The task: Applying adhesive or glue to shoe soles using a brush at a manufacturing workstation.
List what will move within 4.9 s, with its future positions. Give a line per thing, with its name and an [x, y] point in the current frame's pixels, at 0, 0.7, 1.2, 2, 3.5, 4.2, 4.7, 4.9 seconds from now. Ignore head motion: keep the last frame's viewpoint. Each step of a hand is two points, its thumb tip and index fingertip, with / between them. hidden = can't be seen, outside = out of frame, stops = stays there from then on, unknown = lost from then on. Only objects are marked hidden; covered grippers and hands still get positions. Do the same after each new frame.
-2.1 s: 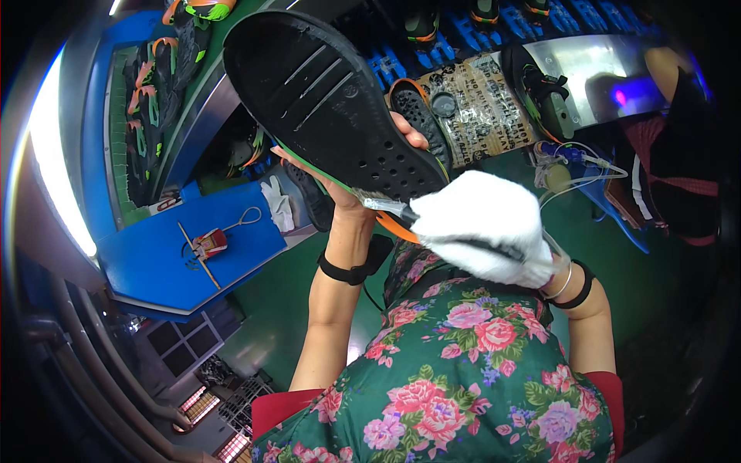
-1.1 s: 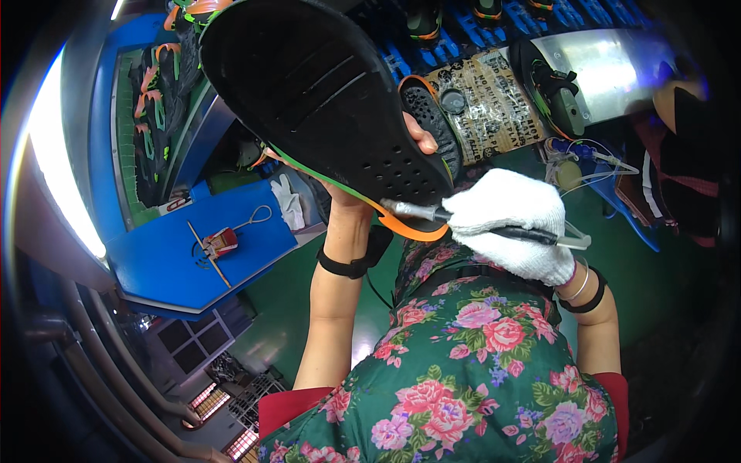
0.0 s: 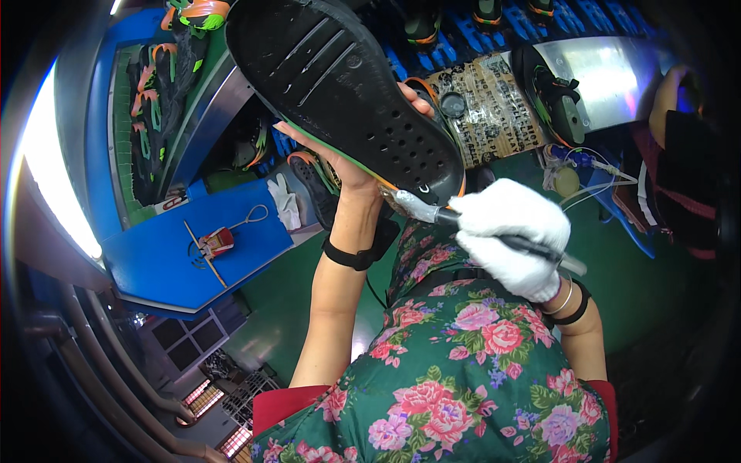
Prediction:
black sole with orange and green trim: [345, 98] [397, 123] [432, 134] [432, 163] [412, 98] [393, 77] [363, 89] [367, 94]
glue brush with feed tube: [447, 218] [432, 236] [428, 229] [464, 187] [442, 180] [442, 207] [435, 202] [447, 199]
left hand: [270, 141]/[392, 87] [285, 114]/[427, 81] [351, 99]/[446, 115] [373, 163]/[432, 144] [365, 144]/[454, 104] [345, 89]/[467, 59] [329, 103]/[430, 63] [326, 104]/[427, 60]
right hand: [469, 235]/[468, 225] [462, 268]/[438, 258] [451, 251]/[436, 247] [471, 203]/[466, 190] [456, 219]/[441, 201] [460, 234]/[453, 216] [447, 243]/[430, 236] [467, 228]/[463, 215]

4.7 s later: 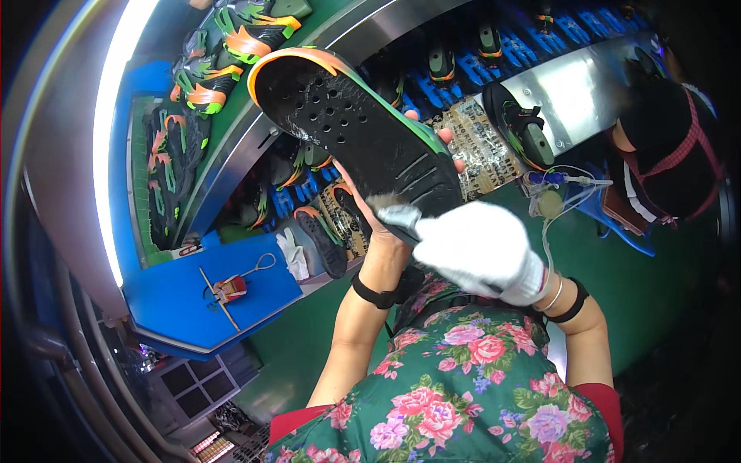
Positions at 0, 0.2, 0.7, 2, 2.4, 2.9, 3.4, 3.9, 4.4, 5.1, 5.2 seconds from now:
black sole with orange and green trim: [359, 141] [364, 145] [363, 148] [386, 159] [386, 157] [400, 180] [364, 183] [367, 205] [379, 205] [369, 217] [369, 217]
glue brush with feed tube: [424, 227] [433, 222] [425, 253] [421, 243] [432, 243] [431, 194] [445, 217] [455, 204] [466, 199] [475, 199] [488, 191]
left hand: [333, 154]/[409, 113] [330, 155]/[407, 112] [314, 172]/[414, 128] [337, 160]/[413, 142] [340, 165]/[412, 140] [362, 191]/[413, 170] [348, 191]/[391, 170] [354, 216]/[376, 204] [371, 217]/[371, 212] [351, 225]/[345, 218] [344, 203]/[337, 193]
right hand: [439, 262]/[422, 254] [453, 245]/[447, 232] [445, 275]/[437, 268] [440, 265]/[435, 259] [443, 249]/[434, 234] [439, 223]/[423, 217] [457, 220]/[445, 210] [458, 201]/[451, 192] [471, 197]/[465, 188] [481, 197]/[472, 188] [497, 190]/[489, 179]

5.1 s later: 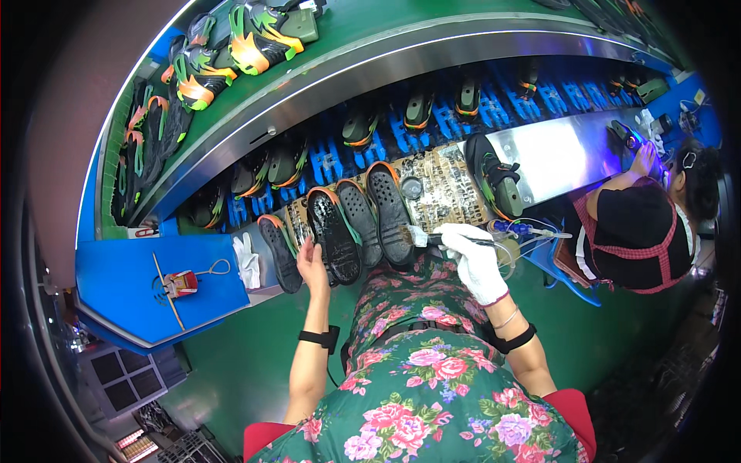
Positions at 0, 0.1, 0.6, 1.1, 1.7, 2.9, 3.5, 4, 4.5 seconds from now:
black sole with orange and green trim: hidden hidden outside outside [332, 195] [361, 236] [382, 241] [412, 233] [427, 212]
glue brush with feed tube: [443, 240] [456, 235] [499, 233] [502, 243] [487, 234] [377, 179] [380, 233] [436, 213] [451, 249]
left hand: [314, 243]/[308, 235] [314, 220]/[308, 209] [429, 27]/outside [386, 24]/[382, 21] [246, 131]/[257, 118] [314, 225]/[377, 208] [323, 229]/[393, 215] [350, 225]/[404, 193] [373, 218]/[432, 205]
right hand: [449, 239]/[442, 230] [465, 235]/[459, 224] [508, 239]/[505, 227] [505, 246]/[502, 235] [494, 239]/[491, 217] [381, 218]/[366, 200] [389, 261]/[374, 244] [440, 261]/[433, 239] [467, 275]/[464, 256]

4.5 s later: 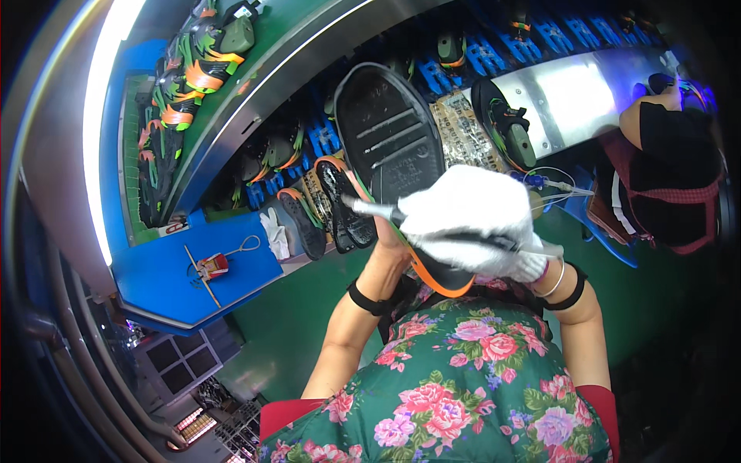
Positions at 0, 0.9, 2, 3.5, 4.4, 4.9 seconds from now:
black sole with orange and green trim: [399, 174] [372, 128] [358, 113] [372, 103] [355, 93] [373, 81]
glue brush with feed tube: [402, 216] [419, 192] [442, 201] [462, 202] [452, 216] [463, 208]
left hand: [348, 188]/[420, 162] [309, 156]/[406, 116] [280, 162]/[392, 106] [285, 135]/[396, 82] [254, 154]/[397, 89] [264, 129]/[409, 95]
right hand: [429, 243]/[414, 224] [446, 216]/[427, 197] [461, 217]/[460, 208] [480, 221]/[482, 208] [472, 250]/[464, 240] [477, 238]/[475, 226]

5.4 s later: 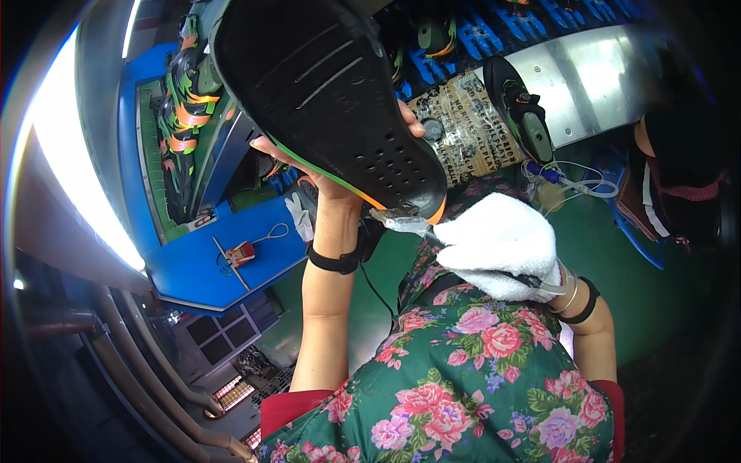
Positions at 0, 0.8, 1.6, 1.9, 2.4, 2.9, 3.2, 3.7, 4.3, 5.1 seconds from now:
black sole with orange and green trim: [333, 106] [362, 118] [416, 136] [438, 148] [412, 163] [424, 184] [403, 191] [358, 182] [299, 200] [289, 193]
glue brush with feed tube: [435, 235] [431, 208] [447, 224] [454, 146] [445, 201] [383, 175] [338, 227] [327, 220] [323, 243] [339, 278]
left hand: [244, 162]/[379, 94] [255, 145]/[385, 72] [336, 111]/[422, 97] [406, 145]/[439, 127] [355, 191]/[410, 157] [382, 196]/[438, 168] [367, 205]/[414, 180] [334, 199]/[385, 172] [279, 213]/[324, 166] [275, 201]/[317, 160]
right hand: [455, 265]/[442, 258] [451, 235]/[435, 225] [462, 231]/[451, 216] [465, 159]/[454, 146] [460, 221]/[449, 211] [418, 220]/[381, 218] [367, 249]/[339, 247] [354, 252]/[319, 244] [340, 269]/[323, 264] [359, 295]/[340, 294]

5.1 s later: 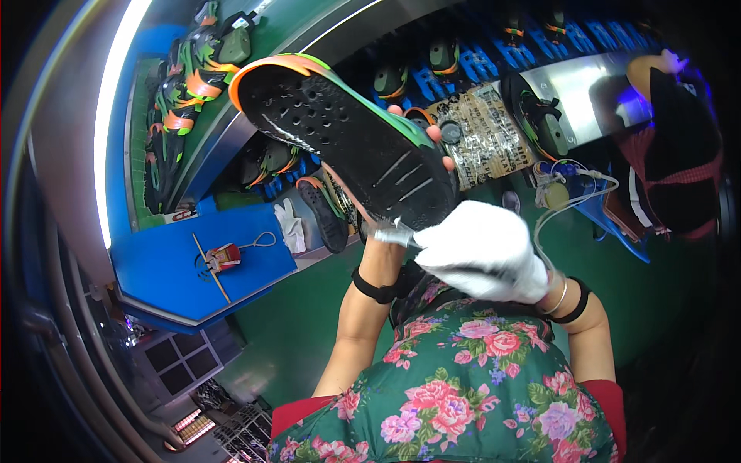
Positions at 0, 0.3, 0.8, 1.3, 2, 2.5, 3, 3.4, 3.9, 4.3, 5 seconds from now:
black sole with orange and green trim: [347, 145] [363, 130] [390, 128] [443, 135] [421, 135] [402, 148] [306, 142] [248, 35] [251, 42] [270, 17] hidden
glue brush with feed tube: [419, 240] [436, 239] [458, 251] [459, 230] [452, 187] [438, 240] [534, 172] [507, 161] [504, 175] [526, 170] [548, 150]
left hand: [320, 158]/[396, 108] [326, 149]/[408, 100] [338, 160]/[430, 112] [373, 149]/[441, 130] [369, 147]/[422, 130] [361, 155]/[428, 141] [281, 175]/[334, 143] [217, 78]/[265, 38] [265, 52]/[198, 71] [314, 6]/[252, 2] [324, 4]/outside
right hand: [439, 262]/[426, 255] [452, 266]/[446, 256] [472, 263]/[471, 256] [480, 258]/[460, 256] [467, 203]/[464, 189] [457, 255]/[446, 249] [544, 176]/[536, 159] [512, 167]/[504, 155] [506, 178]/[499, 165] [527, 172]/[520, 161] [548, 153]/[543, 140]

